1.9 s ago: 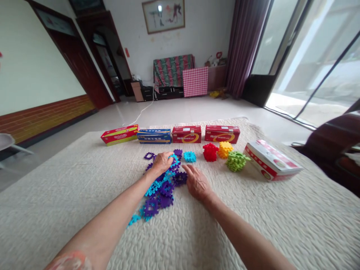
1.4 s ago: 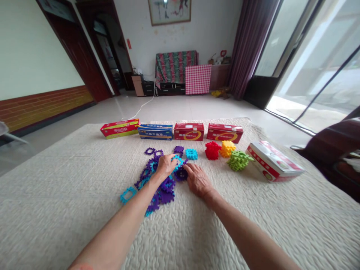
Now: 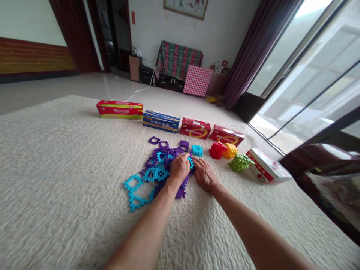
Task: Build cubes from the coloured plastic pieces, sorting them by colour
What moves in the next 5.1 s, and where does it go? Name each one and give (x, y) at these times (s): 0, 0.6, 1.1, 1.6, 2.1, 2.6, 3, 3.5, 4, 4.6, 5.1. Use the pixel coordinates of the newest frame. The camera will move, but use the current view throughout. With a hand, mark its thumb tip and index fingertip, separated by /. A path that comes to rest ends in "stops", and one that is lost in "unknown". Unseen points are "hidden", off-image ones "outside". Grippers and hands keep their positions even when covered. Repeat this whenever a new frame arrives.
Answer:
cyan square frame piece: (191, 163) (189, 162) (188, 160) (185, 156) (192, 162) (195, 161) (198, 147) stops
left hand: (186, 160)/(190, 155) (185, 159)/(189, 154) (185, 156)/(189, 151) (184, 153)/(186, 148) (190, 158)/(192, 155) (188, 152)/(187, 149) (186, 152)/(186, 149) (186, 153)/(187, 150) (186, 154)/(188, 151) (186, 154)/(189, 151) (166, 144)/(168, 141)
right hand: (197, 171)/(190, 161) (197, 172)/(191, 160) (199, 171)/(193, 159) (194, 174)/(193, 159) (199, 170)/(198, 158) (200, 167)/(199, 159) (201, 152)/(200, 144) (193, 152)/(200, 141) (194, 153)/(199, 143) (196, 154)/(196, 145) (195, 168)/(189, 165)

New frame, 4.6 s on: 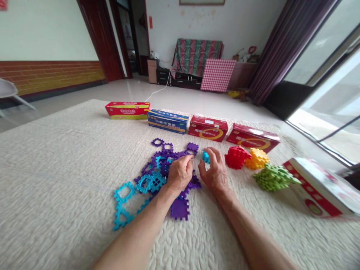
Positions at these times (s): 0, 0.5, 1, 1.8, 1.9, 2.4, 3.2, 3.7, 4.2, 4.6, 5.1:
cyan square frame piece: (124, 192) (124, 192) (124, 192) (124, 192) (124, 192) (124, 192) (124, 192) (124, 192) (164, 171) (214, 178) (217, 181)
pile of purple and cyan plastic pieces: (161, 176) (161, 176) (166, 180) (174, 182) (176, 182) stops
left hand: (190, 160)/(196, 157) (166, 148)/(170, 144) (147, 162)/(148, 160) (151, 164)/(153, 160) (153, 159)/(155, 155) (150, 165)/(154, 157) (150, 169)/(156, 165) (156, 165)/(159, 160) stops
right hand: (204, 161)/(204, 150) (203, 179)/(195, 175) (202, 178)/(195, 175) (204, 178)/(197, 173) (204, 178)/(197, 173) (204, 178)/(196, 173) (206, 176)/(199, 171) (204, 176)/(199, 172) (166, 173)/(165, 172) (220, 173)/(213, 170) (220, 187)/(215, 173)

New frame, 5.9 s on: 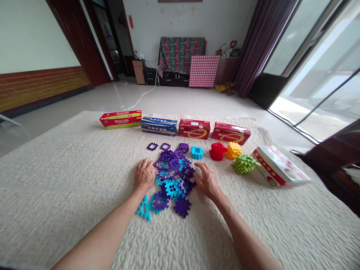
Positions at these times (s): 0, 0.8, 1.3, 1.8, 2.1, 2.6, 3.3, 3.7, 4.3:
cyan window-grid square piece: (172, 188) (172, 188) (172, 188) (160, 197) (160, 191) (202, 176) (197, 150) hidden hidden
cyan square frame piece: hidden hidden hidden hidden hidden (179, 163) (189, 161) (196, 150) (196, 150)
right hand: (195, 172)/(193, 164) (176, 169)/(176, 160) (174, 164)/(172, 159) (169, 199)/(159, 188) (164, 194)/(157, 177) (205, 181)/(204, 175) (190, 167)/(188, 160) (197, 153)/(194, 146) (183, 212)/(186, 178)

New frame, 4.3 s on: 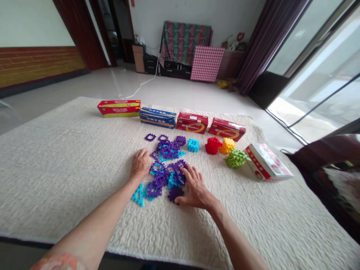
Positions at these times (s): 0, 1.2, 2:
cyan square frame piece: hidden (169, 174) (197, 162)
solid purple square piece: (175, 194) (166, 185) (168, 186)
right hand: (177, 198)/(181, 168) (171, 176)/(166, 169) (198, 165)/(198, 156)

